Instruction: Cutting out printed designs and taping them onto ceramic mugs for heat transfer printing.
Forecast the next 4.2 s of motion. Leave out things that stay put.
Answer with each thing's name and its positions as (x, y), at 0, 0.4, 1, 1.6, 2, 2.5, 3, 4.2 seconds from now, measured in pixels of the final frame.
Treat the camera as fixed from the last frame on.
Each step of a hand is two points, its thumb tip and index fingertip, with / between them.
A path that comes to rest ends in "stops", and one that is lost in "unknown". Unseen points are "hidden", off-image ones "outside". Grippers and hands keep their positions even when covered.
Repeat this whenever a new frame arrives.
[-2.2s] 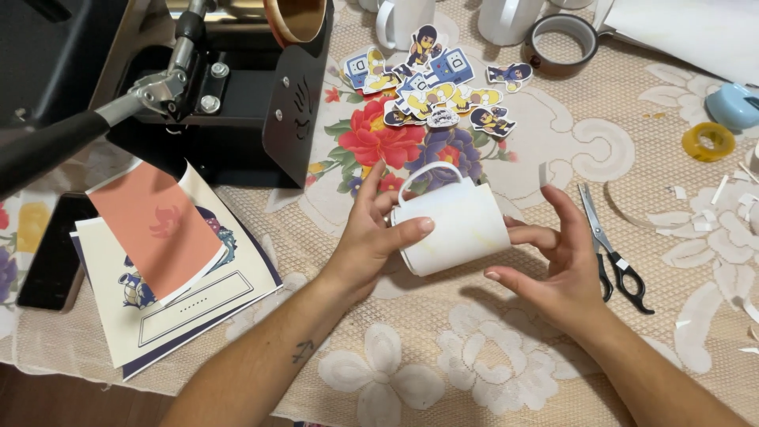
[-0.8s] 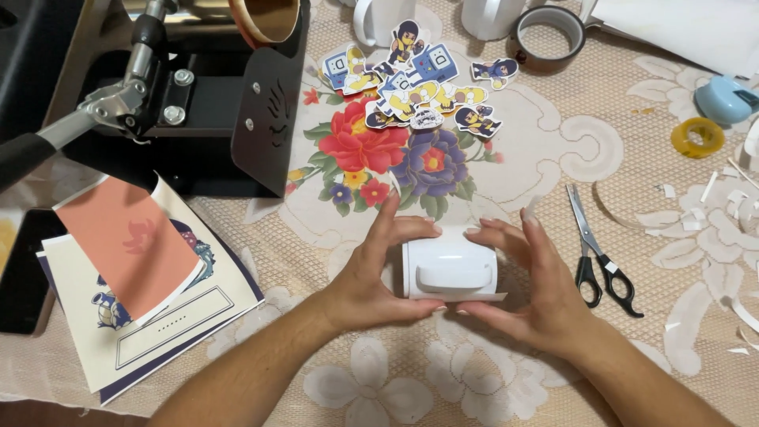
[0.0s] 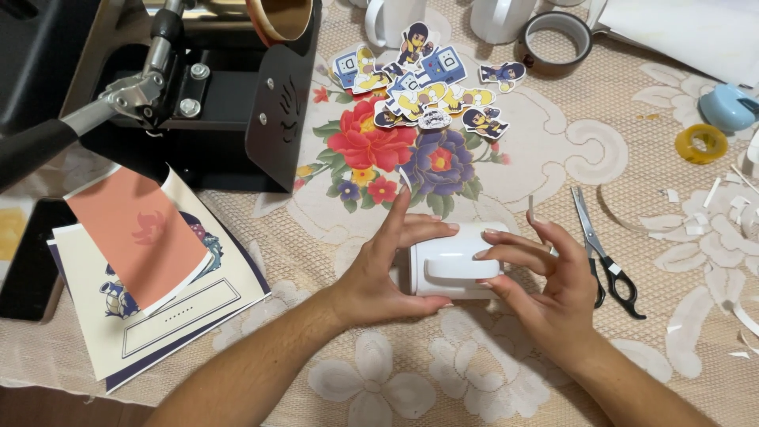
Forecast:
white mug wrapped in transfer paper: (457, 263) (458, 265) (459, 263) (453, 255) (446, 254) (448, 251) (452, 251) (461, 236)
left hand: (448, 303)/(405, 190) (446, 307)/(399, 201) (445, 299)/(397, 189) (443, 289)/(398, 173) (441, 291)/(403, 170) (441, 291)/(405, 170) (446, 293)/(398, 164) (452, 278)/(459, 274)
right hand: (487, 282)/(533, 225) (466, 311)/(520, 221) (470, 304)/(518, 214) (470, 293)/(471, 288) (452, 280)/(461, 275) (446, 272)/(467, 275) (447, 278)/(485, 197) (486, 275)/(488, 278)

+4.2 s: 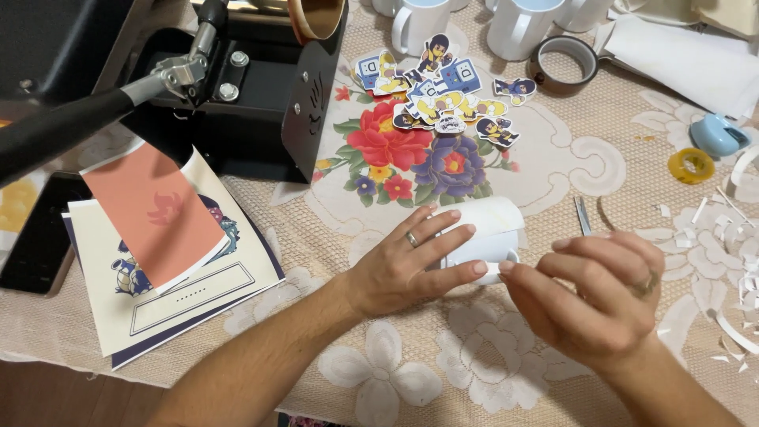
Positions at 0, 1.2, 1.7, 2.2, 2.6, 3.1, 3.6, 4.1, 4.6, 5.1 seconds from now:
white mug wrapped in transfer paper: (480, 234) (479, 232) (473, 227) (472, 222) (465, 220) (451, 215) (427, 222) (427, 224) (442, 215) (454, 160)
short white paper strip: hidden hidden hidden hidden hidden hidden outside outside (756, 192) (600, 321)
left hand: (467, 273)/(479, 267) (492, 317)/(491, 383) (470, 288)/(485, 373) (463, 278)/(477, 345) (464, 274)/(468, 323) (448, 258)/(380, 156) (420, 253)/(403, 141) (424, 257)/(419, 154) (432, 248)/(425, 156) (587, 334)/(581, 305)
right hand: (507, 268)/(509, 270) (491, 271)/(492, 287) (482, 275)/(486, 285) (484, 279)/(482, 251) (475, 273)/(490, 237) (553, 250)/(624, 196) (606, 301)/(622, 277) (749, 203)/(757, 189) outside (610, 298)/(593, 298)

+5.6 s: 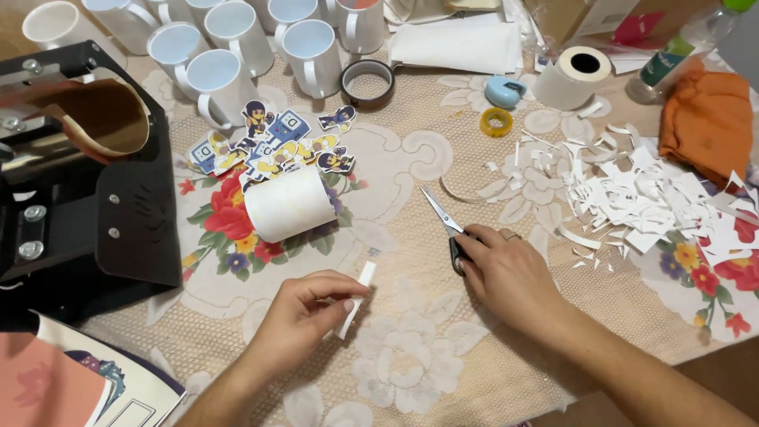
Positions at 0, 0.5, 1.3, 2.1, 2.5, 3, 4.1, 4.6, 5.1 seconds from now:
long curled strip of tape: (463, 198) (463, 198) (408, 272) (378, 308) (373, 314) (373, 313) (378, 316) (414, 294) (507, 283)
left hand: (353, 304)/(370, 294) (351, 300)/(359, 282) (348, 284)/(346, 229) (363, 344)/(353, 269) (368, 340)/(372, 311) (370, 335)/(376, 317) (357, 336)/(373, 317) (365, 322)/(384, 304) (474, 227)/(479, 201)
right hand: (461, 263)/(456, 235) (462, 257)/(439, 226) (446, 280)/(423, 256) (421, 323)/(393, 270) (416, 326)/(389, 295) (397, 326)/(389, 321) (399, 311)/(400, 309) (452, 278)/(449, 280) (525, 289)/(512, 269)

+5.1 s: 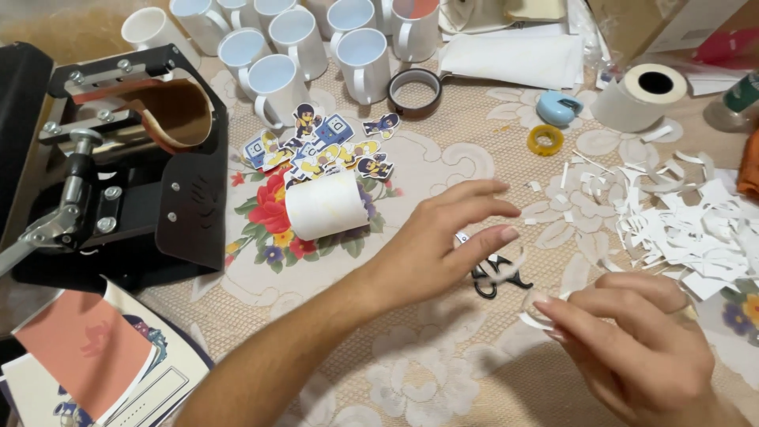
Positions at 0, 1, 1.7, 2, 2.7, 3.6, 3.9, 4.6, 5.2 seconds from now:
black-handled scissors: (489, 268) (489, 268) (484, 225) (465, 280) (408, 374) (399, 330) (401, 347) (402, 360) (400, 353)
long curled strip of tape: (536, 312) hidden (382, 344) stops
small piece of tape: (498, 270) (401, 292) (363, 291) (363, 300) (342, 287) (345, 278) (312, 320) (320, 330) (330, 313)
left hand: (508, 249)/(517, 222) (391, 294)/(391, 276) (365, 300)/(350, 287) (370, 310)/(343, 296) (351, 292)/(332, 278) (322, 286)/(339, 265) (301, 350)/(304, 345) (318, 346)/(333, 323) (323, 345)/(339, 299)
right hand: (557, 320)/(545, 297) (453, 281)/(456, 259) (479, 255)/(485, 207) (439, 333)/(444, 288) (392, 416)/(402, 396) (390, 372)/(380, 333) (407, 399)/(389, 367) (415, 411)/(392, 382) (416, 402)/(391, 368)

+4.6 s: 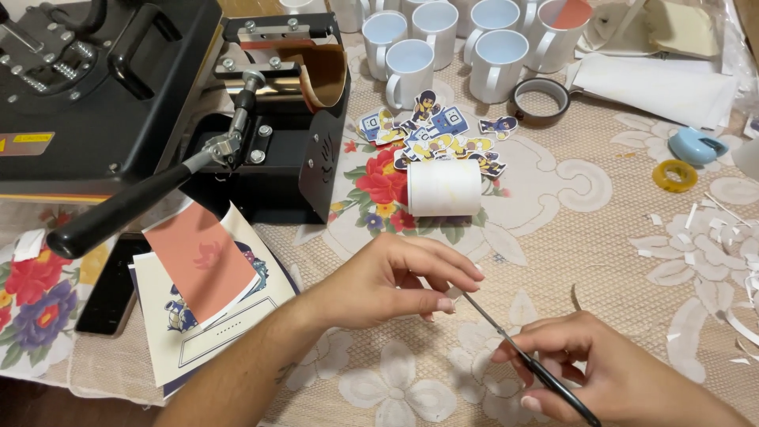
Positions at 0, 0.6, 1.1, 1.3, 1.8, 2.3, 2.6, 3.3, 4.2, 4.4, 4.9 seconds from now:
black-handled scissors: (515, 346) (511, 339) (516, 338) (556, 301) (544, 258) stops
small piece of tape: (457, 293) (463, 281) (466, 281) (470, 278) (484, 292) (477, 287) (465, 285) (476, 313) (466, 343) (465, 337) (518, 246)
left hand: (451, 307)/(472, 290) (453, 309)/(473, 270) (451, 313)/(473, 272) (448, 316)/(465, 243) (456, 315)/(463, 226) (464, 294)/(462, 246) (458, 293)/(454, 245) (466, 322)/(463, 266) (471, 364)/(464, 280) (470, 358)/(462, 274) (436, 303)/(427, 236)
right hand: (517, 398)/(490, 366) (513, 391)/(489, 353) (526, 393)/(502, 343) (550, 353)/(562, 310) (549, 287)/(550, 278) (491, 285)/(492, 288) (524, 331)/(519, 333) (488, 299)/(486, 285) (502, 294)/(510, 307) (496, 328)/(495, 295) (508, 264)/(527, 238)

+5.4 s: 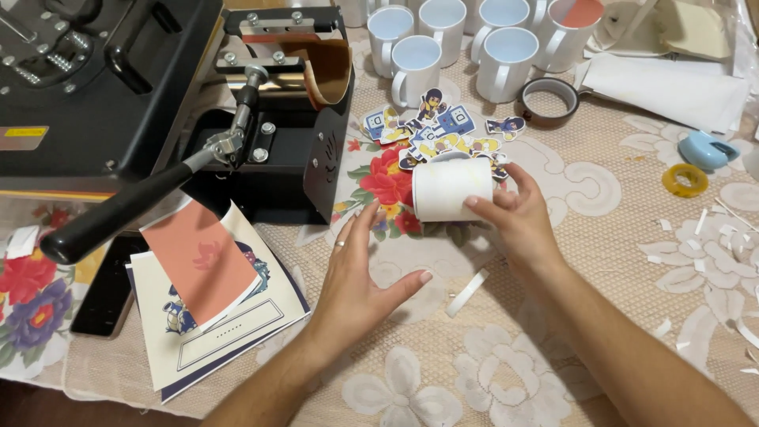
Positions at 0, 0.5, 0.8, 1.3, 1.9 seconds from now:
white mug wrapped in transfer paper: (452, 190) (452, 254) (414, 257) (460, 214) (514, 183)
small piece of tape: (539, 248) (546, 241) (545, 236) (605, 172) (564, 237)
left hand: (427, 274)/(376, 199) (432, 316)/(442, 246) (408, 307)/(417, 237) (446, 257)/(450, 200) (501, 242)/(484, 125)
right hand: (471, 198)/(509, 166) (472, 321)/(555, 242) (471, 318)/(551, 239) (560, 237)/(602, 193) (578, 238)/(587, 229)

